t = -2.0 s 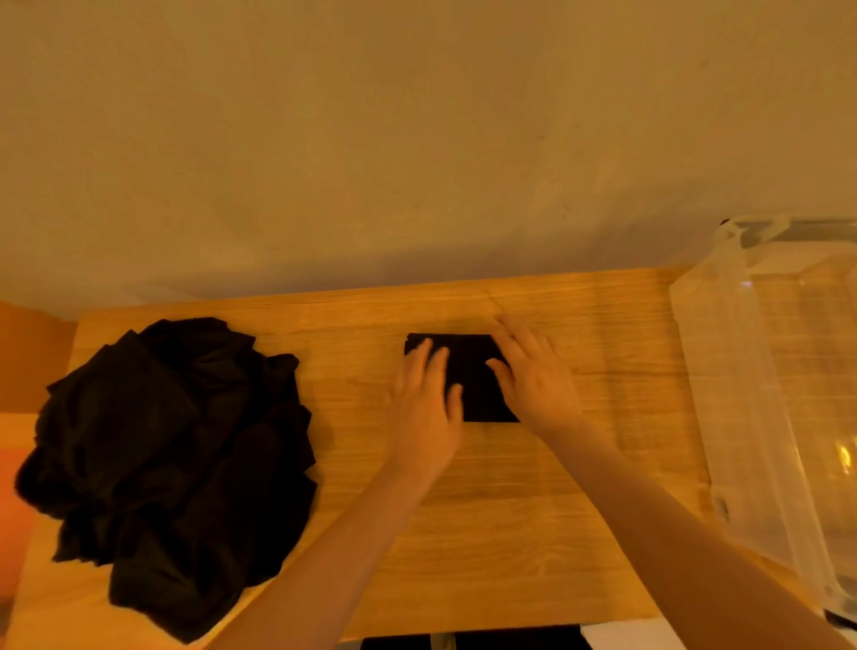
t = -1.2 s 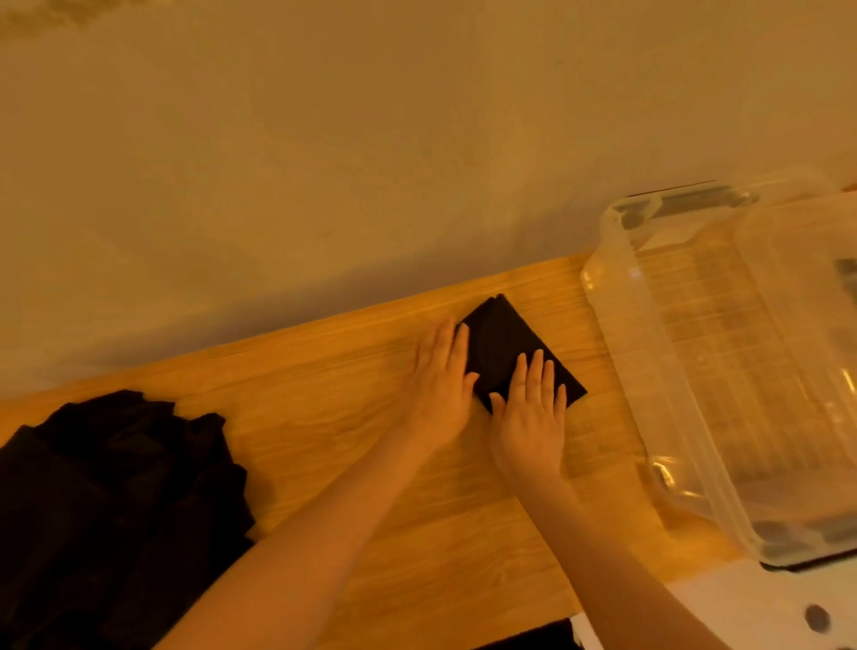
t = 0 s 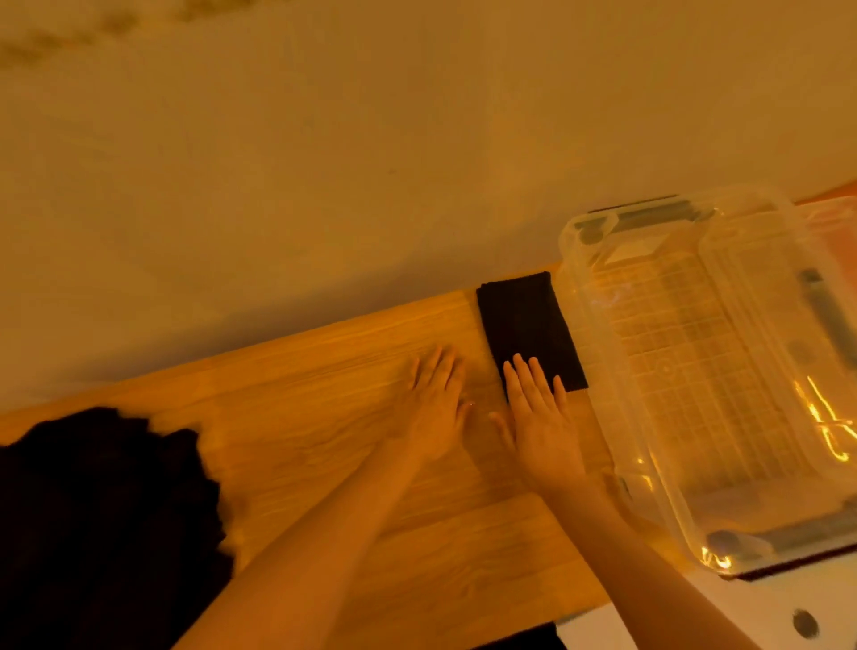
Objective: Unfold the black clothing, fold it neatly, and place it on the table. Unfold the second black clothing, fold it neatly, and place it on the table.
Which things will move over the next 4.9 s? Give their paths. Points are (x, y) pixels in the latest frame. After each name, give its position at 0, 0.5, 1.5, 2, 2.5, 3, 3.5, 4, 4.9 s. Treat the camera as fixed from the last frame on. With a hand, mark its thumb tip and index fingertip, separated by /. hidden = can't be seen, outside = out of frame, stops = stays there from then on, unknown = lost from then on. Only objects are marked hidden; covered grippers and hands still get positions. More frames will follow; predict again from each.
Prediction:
left hand: (468, 394)/(461, 350) (213, 525)/(184, 485) outside outside unknown
right hand: (493, 399)/(512, 364) (228, 503)/(263, 430) (23, 522)/(54, 510) outside unknown

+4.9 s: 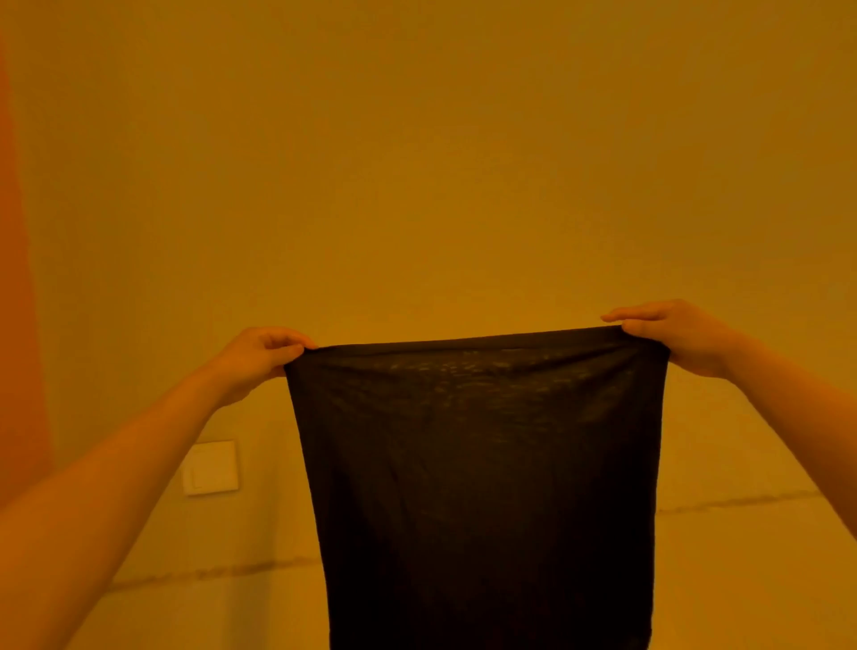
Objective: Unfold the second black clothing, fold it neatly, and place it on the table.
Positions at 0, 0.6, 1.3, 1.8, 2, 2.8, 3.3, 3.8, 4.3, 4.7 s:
black sleeveless top: (482, 523) (477, 545) (468, 526) (479, 545) (467, 547) (498, 563) (495, 515) outside outside outside
left hand: (301, 349)/(316, 348) (299, 402)/(310, 401) (296, 360)/(306, 370) (298, 379)/(301, 382) (297, 383)/(303, 387) (338, 421)/(336, 425) (329, 397)/(331, 397) outside outside outside
right hand: (615, 324)/(598, 321) (614, 390)/(601, 384) (627, 368)/(587, 351) (617, 357)/(617, 369) (623, 376)/(618, 376) (616, 409)/(616, 412) (618, 375)/(617, 380) outside outside outside

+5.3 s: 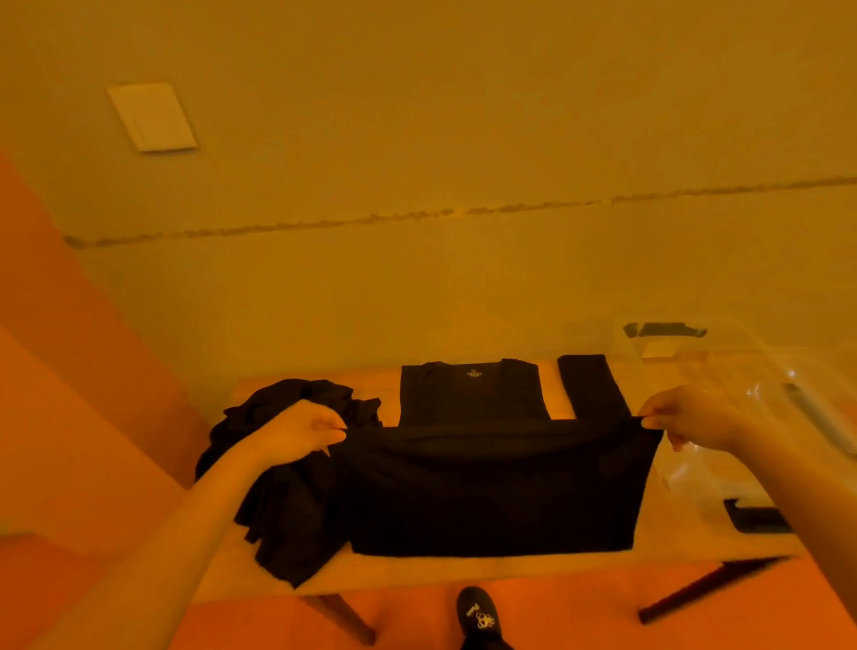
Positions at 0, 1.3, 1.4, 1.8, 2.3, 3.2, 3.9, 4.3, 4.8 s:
black sleeveless top: (487, 472) (472, 420) (473, 419) (476, 419) (477, 421) (483, 421) (480, 425) (476, 434) (481, 444)
left hand: (343, 434)/(350, 441) (381, 445)/(359, 437) (385, 458)/(367, 437) (403, 464)/(377, 457) (395, 476)/(380, 476) (398, 480)/(387, 473) (397, 487)/(396, 494) (384, 500)/(372, 505) (384, 508)/(385, 525)
right hand: (647, 424)/(643, 424) (523, 428)/(530, 423) (524, 430)/(532, 421) (581, 451)/(597, 444) (581, 455)/(593, 453) (596, 458)/(598, 463) (599, 454)/(599, 464) (602, 462)/(601, 460) (612, 476)/(616, 479)

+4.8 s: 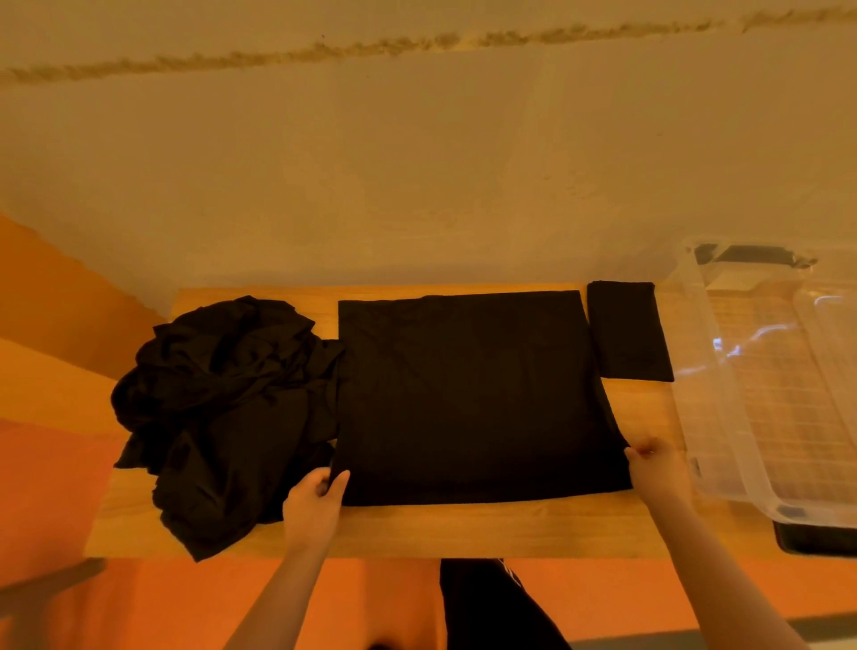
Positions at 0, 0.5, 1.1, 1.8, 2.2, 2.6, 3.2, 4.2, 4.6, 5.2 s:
black sleeveless top: (471, 399) (475, 410) (471, 406) (472, 398) (472, 415) (471, 439) (480, 430) (462, 643) (437, 553) (470, 378)
left hand: (344, 472)/(344, 493) (346, 482)/(332, 494) (398, 340)/(388, 306) (395, 493)/(383, 447) (388, 552)/(374, 489) (354, 581)/(374, 520) (315, 377)/(325, 364) (71, 444)/(98, 443) (219, 400)/(230, 408) (343, 272)/(346, 262)
right hand: (630, 451)/(634, 451) (627, 462)/(645, 459) (508, 332)/(516, 299) (530, 470)/(534, 432) (542, 536)/(553, 477) (570, 548)/(569, 524) (640, 414)/(628, 393) outside (743, 419)/(726, 417) (571, 264)/(569, 258)

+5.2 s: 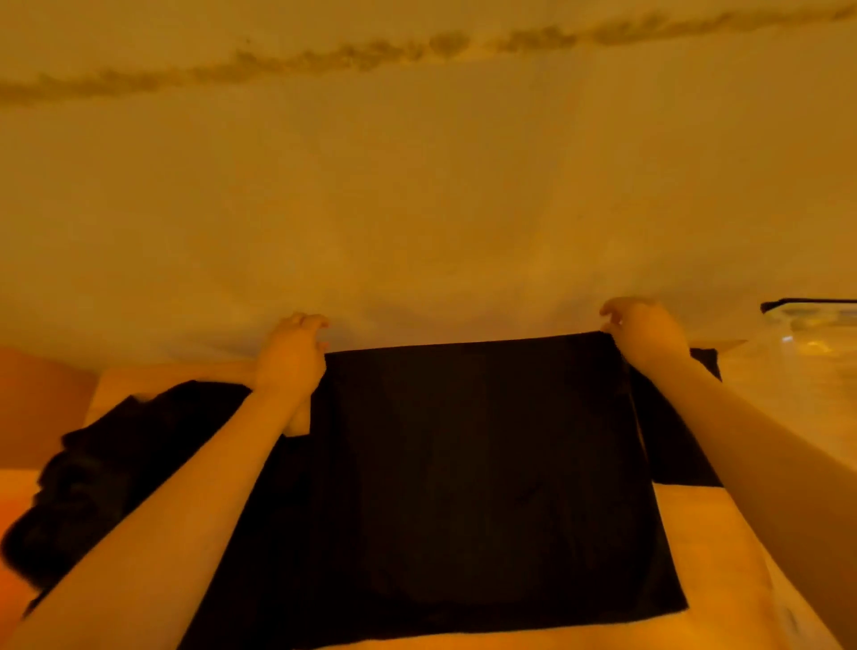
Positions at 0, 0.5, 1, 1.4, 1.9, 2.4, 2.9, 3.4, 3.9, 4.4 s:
black sleeveless top: (485, 482) (483, 486) (485, 522) (492, 552) (495, 584) (496, 628) (494, 528) (491, 529) (514, 539) (514, 535)
left hand: (316, 343)/(321, 327) (421, 550)/(402, 502) outside/(401, 624) outside/(400, 637) outside outside (346, 471)/(345, 463) (360, 504)/(350, 472) (423, 509)/(408, 450) (457, 453)/(441, 398)
right hand: (610, 323)/(605, 313) (570, 504)/(581, 458) outside/(602, 610) outside/(600, 634) outside outside/(656, 649) (621, 449)/(617, 433) (613, 476)/(599, 437) (614, 594)/(626, 525) (607, 633)/(613, 544)

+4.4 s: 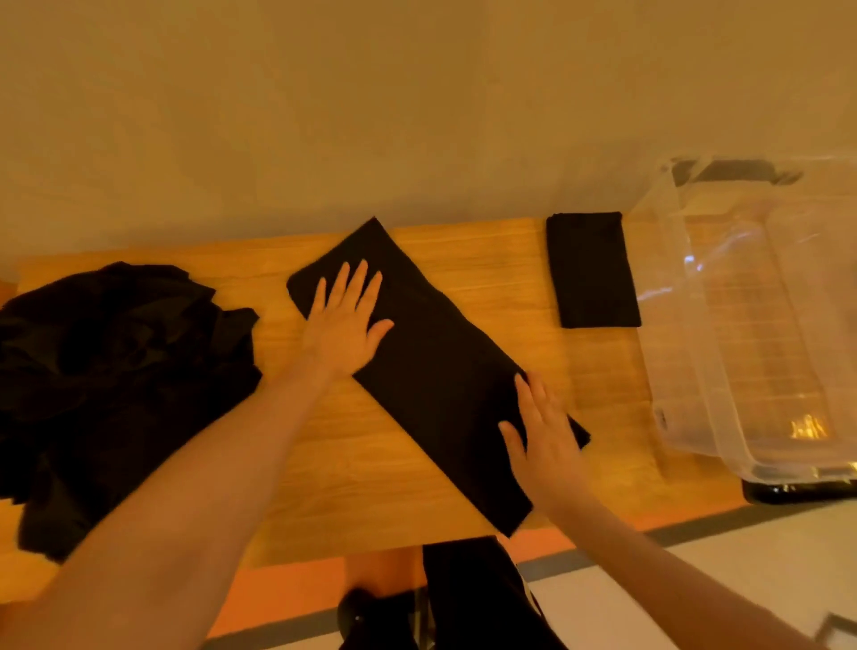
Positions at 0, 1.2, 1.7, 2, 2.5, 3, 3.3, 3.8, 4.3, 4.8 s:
black sleeveless top: (437, 373) (413, 391) (416, 396) (408, 438) (413, 411) (408, 355) stops
left hand: (387, 315)/(372, 268) (416, 565)/(413, 505) (383, 567)/(415, 538) (399, 555)/(408, 545) (365, 398)/(373, 400) (344, 283)/(352, 299) (334, 280)/(342, 292) (385, 330)/(358, 292) (367, 369)/(338, 330) (386, 467)/(379, 415)
right hand: (504, 421)/(520, 371) (466, 529)/(455, 477) (515, 545)/(476, 509) (486, 541)/(473, 508) (464, 383)/(450, 376) (429, 277)/(432, 284) (429, 263)/(439, 269) (419, 296)/(428, 250) (420, 332)/(427, 285) (446, 425)/(448, 389)

